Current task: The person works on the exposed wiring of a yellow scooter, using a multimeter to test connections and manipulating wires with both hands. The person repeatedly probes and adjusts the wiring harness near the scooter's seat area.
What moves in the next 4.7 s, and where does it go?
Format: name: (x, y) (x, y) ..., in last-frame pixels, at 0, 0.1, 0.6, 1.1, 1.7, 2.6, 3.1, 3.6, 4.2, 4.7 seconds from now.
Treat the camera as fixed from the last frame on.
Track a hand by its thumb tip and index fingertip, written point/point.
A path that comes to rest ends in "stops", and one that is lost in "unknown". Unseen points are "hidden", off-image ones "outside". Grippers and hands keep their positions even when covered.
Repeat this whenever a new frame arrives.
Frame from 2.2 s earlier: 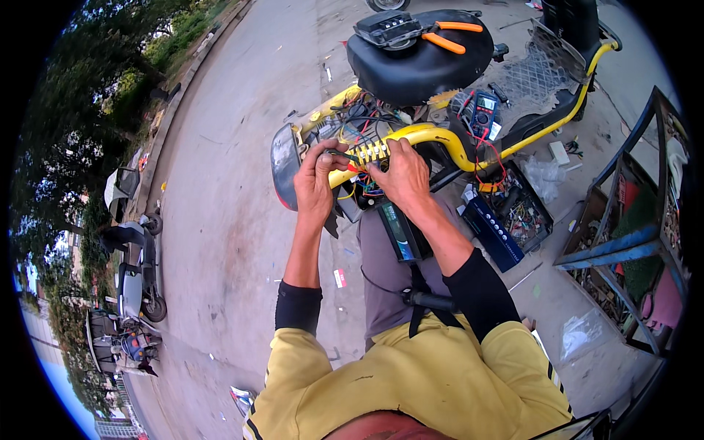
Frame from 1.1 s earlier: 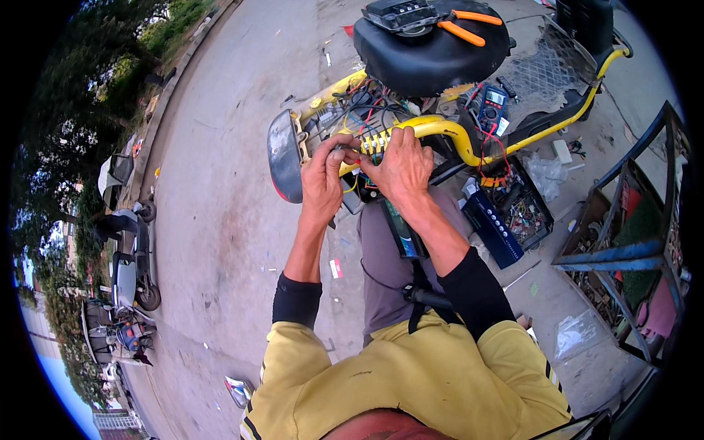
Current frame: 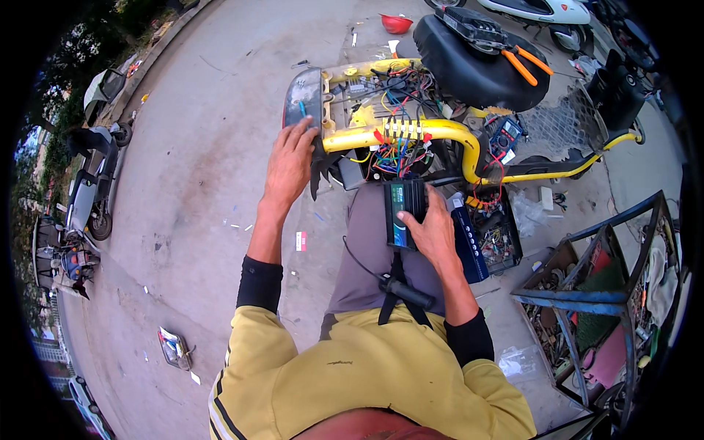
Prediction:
black motor controller with green-blue label and wires: (405, 212) (406, 213) (415, 217) (427, 218) (432, 219) (453, 206) (447, 214) (431, 216) stops
silver motor controller with wire bundle: (352, 173) (352, 173) (362, 179) (381, 182) (377, 204) (373, 214) (329, 244) (336, 279) (596, 258) (556, 136)
left hand: (308, 147)/(315, 129) (310, 152)/(313, 134) (380, 194)/(360, 161) (395, 193)/(380, 165) (376, 218)/(384, 195) (380, 190)/(381, 196) (320, 209)/(327, 221) (222, 214)/(256, 213) (461, 273)/(479, 230) (355, 272)/(358, 261)
right hand: (405, 210)/(427, 186) (405, 213)/(426, 190) (423, 207)/(430, 189) (433, 206)/(442, 188) (436, 208)/(443, 189) (458, 200)/(469, 180) (452, 206)/(463, 185) (362, 310)/(390, 237) (551, 268)/(598, 254) (540, 145)/(566, 143)

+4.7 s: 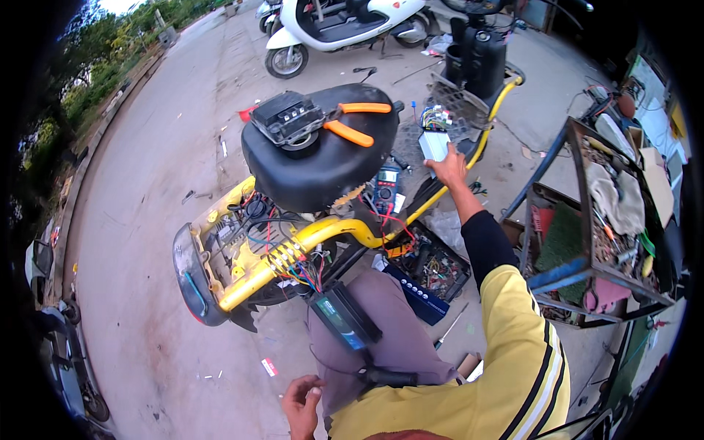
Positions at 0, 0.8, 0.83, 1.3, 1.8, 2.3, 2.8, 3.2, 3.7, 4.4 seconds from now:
black motor controller with green-blue label and wires: (344, 316) (341, 322) (340, 322) (340, 326) (337, 331) (337, 331) (342, 324) (342, 321) (346, 324) (331, 311)
left hand: (318, 389)/(315, 378) (321, 328)/(303, 310) (322, 321)/(303, 304) (306, 308)/(299, 298) (311, 292)/(314, 281) (310, 290)/(319, 281) (306, 279)/(309, 274) (300, 272)/(312, 264) (308, 285)/(301, 276) (289, 278)/(290, 268)
right hand: (425, 163)/(450, 142) (355, 303)/(364, 268) (347, 305)/(359, 265) (336, 313)/(335, 275) (332, 293)/(334, 275) (337, 270)/(332, 252) (345, 265)/(342, 252) (343, 264)/(342, 250) (344, 266)/(345, 245) (304, 401)/(286, 399)

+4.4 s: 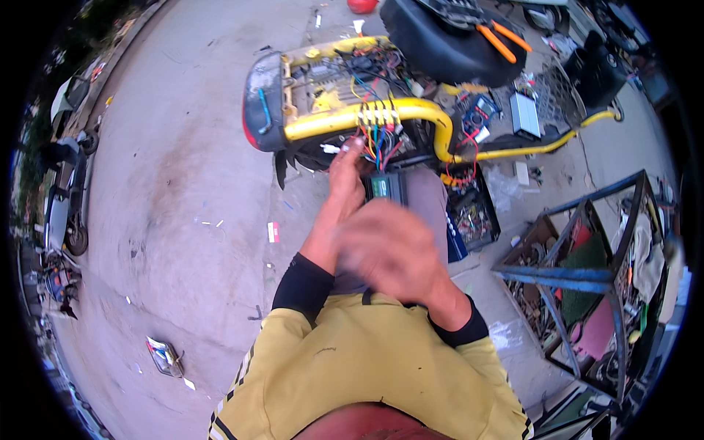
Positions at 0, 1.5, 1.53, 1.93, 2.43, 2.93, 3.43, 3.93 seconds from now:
black motor controller with green-blue label and wires: (385, 189) (380, 214) (380, 215) (380, 215) (384, 216) (384, 216) (383, 219) (379, 220)
left hand: (358, 141)/(360, 134) (348, 184)/(347, 174) (345, 184)/(344, 175) (332, 169)/(326, 158) (334, 155)/(336, 150) (335, 183)/(337, 174) (337, 191)/(340, 183) (345, 192)/(334, 181)
right hand: (353, 250)/(340, 237) (364, 178)/(360, 168) (364, 177)/(362, 169) (362, 170)/(363, 166) (354, 186)/(357, 181) (357, 181)/(359, 175) (358, 183)/(360, 177) (361, 189)/(360, 182)

